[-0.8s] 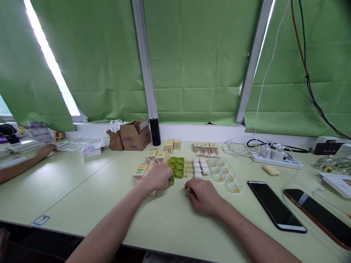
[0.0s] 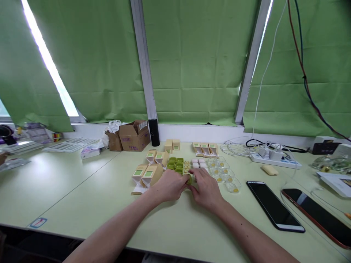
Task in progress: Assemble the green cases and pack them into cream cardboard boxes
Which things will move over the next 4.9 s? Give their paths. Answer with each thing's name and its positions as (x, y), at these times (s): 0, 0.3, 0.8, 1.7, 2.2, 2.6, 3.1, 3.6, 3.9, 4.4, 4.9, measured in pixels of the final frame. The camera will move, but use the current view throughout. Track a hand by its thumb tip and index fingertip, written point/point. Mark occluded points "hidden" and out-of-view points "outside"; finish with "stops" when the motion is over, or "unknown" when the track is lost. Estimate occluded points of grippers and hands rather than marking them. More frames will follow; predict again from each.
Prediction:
green plastic case shell: (191, 178) (192, 177) (192, 172) (192, 170) (192, 169) (192, 168) (191, 169) (191, 170) (192, 168) stops
left hand: (184, 185)/(182, 185) (184, 184)/(185, 184) (183, 173)/(187, 173) (187, 176)/(192, 166) (186, 173)/(191, 166) (186, 171)/(189, 166) (186, 168)/(186, 166) (186, 167)/(186, 168) (186, 170)/(187, 168) (188, 174)/(189, 171) (189, 175)/(193, 164)
right hand: (191, 185)/(188, 174) (192, 183)/(190, 171) (194, 177)/(193, 166) (196, 175)/(196, 166) (195, 172)/(196, 164) (194, 174)/(196, 163) (195, 175)/(194, 161) (192, 176)/(191, 163) (193, 174)/(193, 164) (195, 172)/(193, 166) (194, 173)/(192, 167)

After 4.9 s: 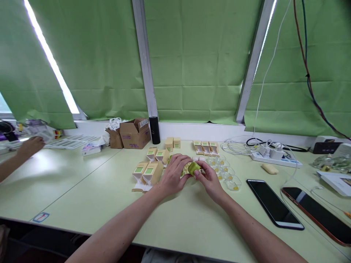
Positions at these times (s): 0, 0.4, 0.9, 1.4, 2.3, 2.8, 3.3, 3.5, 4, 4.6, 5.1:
green plastic case shell: (194, 168) (192, 169) (181, 159) (183, 160) (184, 160) (186, 163) (188, 165) (188, 165) (189, 166) (190, 169) (191, 171)
small pale yellow ring fitting: hidden hidden hidden hidden (193, 168) (198, 166) (200, 164) (198, 168) (198, 169) (194, 170) hidden
left hand: (189, 172)/(194, 162) (188, 172)/(195, 163) (183, 164)/(180, 154) (185, 166)/(181, 156) (186, 166)/(181, 156) (187, 169)/(184, 159) (188, 171)/(186, 160) (188, 171)/(186, 160) (189, 173)/(188, 162) (192, 176)/(192, 165) (194, 177)/(193, 165)
right hand: (194, 171)/(193, 164) (195, 169)/(192, 163) (192, 182)/(184, 177) (187, 185)/(185, 182) (197, 170)/(192, 169) (198, 164)/(197, 167) (201, 163)/(201, 168) (198, 166)/(199, 165) (196, 168)/(197, 166) (196, 170)/(193, 170) (196, 170)/(194, 172)

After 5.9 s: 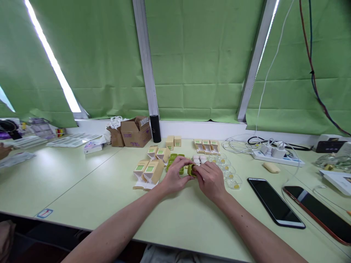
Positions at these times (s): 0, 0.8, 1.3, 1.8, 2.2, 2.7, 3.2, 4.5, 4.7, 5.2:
left hand: (194, 177)/(194, 164) (191, 170)/(191, 158) (195, 173)/(190, 161) (189, 165)/(189, 165) (193, 166)/(190, 168) (193, 167)/(190, 168) (194, 167)/(190, 168) (194, 166)/(188, 167) (193, 166)/(188, 167) (191, 164)/(188, 165)
right hand: (196, 169)/(194, 171) (197, 172)/(193, 159) stops

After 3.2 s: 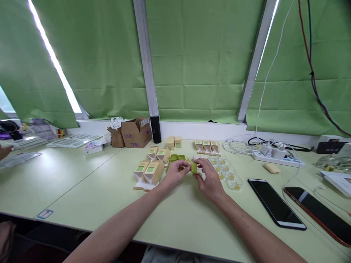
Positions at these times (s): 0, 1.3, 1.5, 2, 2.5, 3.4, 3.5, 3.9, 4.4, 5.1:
left hand: (194, 168)/(190, 169) (194, 167)/(189, 168) (194, 166)/(188, 168) (191, 164)/(188, 166) (191, 172)/(192, 158) (191, 172)/(193, 161) (191, 171)/(193, 162) (190, 171)/(193, 161) (190, 171)/(193, 161) (188, 169)/(191, 158)

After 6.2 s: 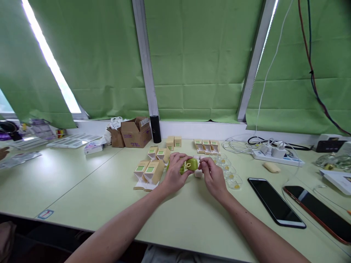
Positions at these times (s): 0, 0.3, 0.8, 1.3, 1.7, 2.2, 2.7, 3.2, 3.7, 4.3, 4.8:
green plastic case shell: (191, 164) (190, 162) (189, 161) (188, 161) (186, 159) (187, 161) (188, 161) (188, 164) (191, 166) stops
small pale yellow ring fitting: (189, 165) (186, 162) (184, 161) (182, 162) (180, 161) (181, 163) (182, 163) (183, 163) (186, 166) stops
white plastic insert: (198, 174) (198, 174) (198, 172) (198, 172) (199, 165) (200, 164) (202, 165) (198, 165) (197, 166) stops
left hand: (192, 169)/(192, 159) (191, 168)/(189, 158) (191, 168)/(188, 157) (191, 169)/(187, 156) (190, 168)/(186, 155) (189, 169)/(186, 156) (190, 169)/(187, 156) (189, 171)/(189, 158) (191, 173)/(193, 161) stops
right hand: (203, 162)/(200, 165) (204, 167)/(200, 164) (201, 177)/(197, 170) (202, 175)/(198, 171) (199, 163)/(198, 162) (201, 164)/(203, 160) (198, 164)/(199, 162) stops

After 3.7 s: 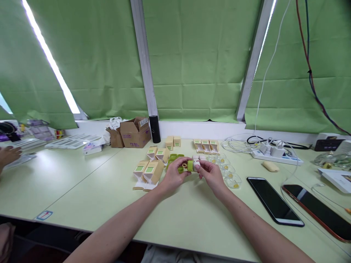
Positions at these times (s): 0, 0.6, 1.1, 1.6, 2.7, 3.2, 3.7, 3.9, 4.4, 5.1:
left hand: (190, 173)/(192, 161) (191, 173)/(193, 161) (191, 174)/(193, 162) (194, 175)/(193, 163) (192, 166)/(196, 164) (192, 167)/(196, 157) (193, 166)/(196, 158) (194, 166)/(196, 158) (196, 165)/(192, 160) (193, 165)/(193, 159)
right hand: (195, 164)/(193, 165) (195, 164)/(193, 167) (194, 165)/(193, 167) (194, 165)/(193, 168) (195, 170)/(191, 163) stops

